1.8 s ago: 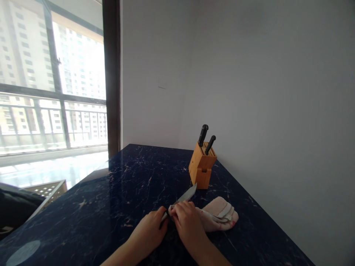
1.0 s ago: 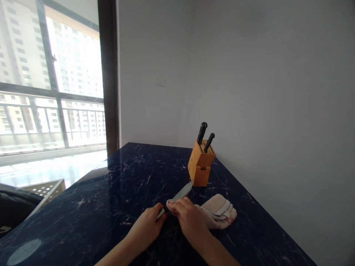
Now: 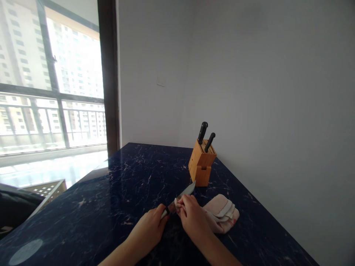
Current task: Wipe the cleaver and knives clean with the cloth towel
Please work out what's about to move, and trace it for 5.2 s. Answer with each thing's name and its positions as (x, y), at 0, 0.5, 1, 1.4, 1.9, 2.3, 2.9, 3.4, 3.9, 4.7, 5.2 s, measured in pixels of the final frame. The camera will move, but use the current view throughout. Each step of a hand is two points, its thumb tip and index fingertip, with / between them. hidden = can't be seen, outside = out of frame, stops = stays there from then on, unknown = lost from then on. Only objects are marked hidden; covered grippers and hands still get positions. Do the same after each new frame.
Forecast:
pink and white cloth towel: (219, 214) (222, 214) (224, 215) (227, 217) (221, 219) (222, 220) (224, 219) (233, 221) (243, 222) (232, 223) (223, 226)
left hand: (166, 214)/(167, 216) (166, 212)/(168, 216) (166, 214)/(168, 218) (167, 215)/(167, 219) (167, 216)/(168, 219) (168, 217)/(168, 219) (170, 216)/(169, 219) (170, 211)/(169, 222) (171, 212)/(171, 222) (169, 211)/(170, 218) (169, 215)/(172, 218)
right hand: (185, 209)/(179, 209) (187, 210)/(181, 208) (187, 207)/(181, 206) (191, 202)/(187, 202) (181, 211)/(175, 212) (181, 211)/(175, 212) (182, 207)/(178, 208) (191, 197)/(188, 197) (205, 184)/(204, 185) (188, 205)/(183, 206) (179, 212)/(172, 211)

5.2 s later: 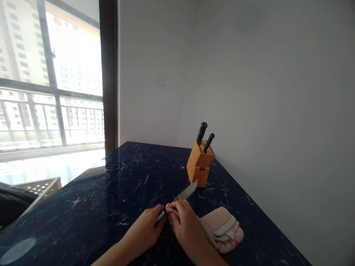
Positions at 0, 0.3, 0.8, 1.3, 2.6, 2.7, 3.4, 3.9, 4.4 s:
right hand: (175, 213)/(169, 212) (176, 212)/(169, 212) (176, 213)/(170, 213) (175, 214)/(171, 214) (174, 213)/(170, 214) (174, 214)/(170, 214) (175, 213)/(170, 213) (179, 208)/(176, 207) (181, 208)/(178, 207)

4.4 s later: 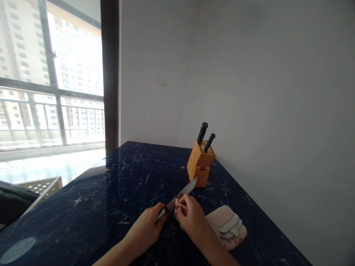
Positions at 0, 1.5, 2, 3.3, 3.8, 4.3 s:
pink and white cloth towel: (225, 227) (223, 228) (239, 227) (231, 225) (227, 224) (224, 225)
right hand: (182, 208)/(179, 207) (178, 216)/(172, 213) (197, 191)/(195, 189) (190, 196)/(188, 193) (188, 198)/(184, 197) (183, 203)/(178, 200)

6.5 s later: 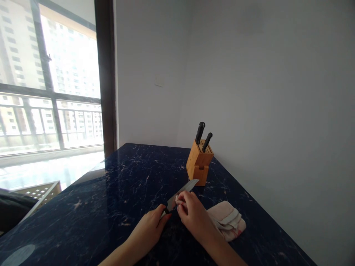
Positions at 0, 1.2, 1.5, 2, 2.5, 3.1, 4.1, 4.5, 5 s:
pink and white cloth towel: (225, 219) (230, 219) (239, 220) (236, 219) (238, 221) (222, 221) (234, 220) (240, 220) (231, 220)
right hand: (184, 206)/(179, 203) (191, 193)/(187, 190) (201, 187)/(198, 185) (198, 189)/(196, 186) (197, 192)/(195, 191) (179, 213)/(173, 211) (195, 190)/(193, 188) (202, 186)/(202, 186) (188, 200)/(185, 197)

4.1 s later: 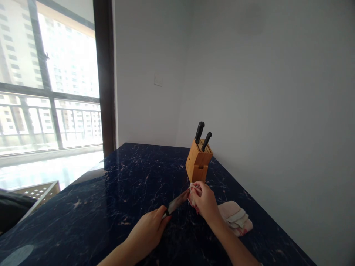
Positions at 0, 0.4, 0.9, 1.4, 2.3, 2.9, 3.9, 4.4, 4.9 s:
pink and white cloth towel: (233, 218) (239, 218) (229, 218) (221, 220) (218, 221) (218, 222) (220, 221) (218, 223) (226, 221)
right hand: (195, 188)/(192, 187) (201, 185)/(201, 185) (188, 199)/(184, 196) (179, 202)/(176, 200) (176, 208)/(173, 203) (177, 215)/(171, 214) (180, 204)/(176, 203) (177, 211)/(172, 210) (186, 197)/(183, 197)

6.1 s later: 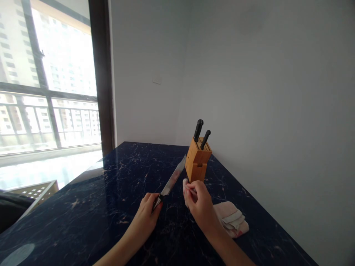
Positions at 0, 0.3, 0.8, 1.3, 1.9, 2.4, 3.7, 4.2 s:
black-handled kitchen knife: (170, 184) (178, 190) (179, 191) (178, 194) (177, 195) (176, 192) (178, 198) (178, 197)
pink and white cloth towel: (229, 219) (224, 217) (222, 218) (220, 218) (223, 218) (222, 218) (231, 217) (220, 218)
left hand: (162, 202)/(163, 198) (167, 210)/(171, 206) (169, 211)/(173, 209) (169, 211)/(173, 213) (169, 210)/(173, 212) (168, 209)/(171, 210) (169, 214)/(171, 218) (169, 212)/(172, 215)
right hand: (190, 190)/(187, 189) (182, 198)/(177, 196) (177, 204)/(172, 204) (179, 210)/(173, 210) (182, 201)/(178, 201) (181, 208)/(177, 208) (192, 189)/(191, 189) (177, 210)/(172, 209)

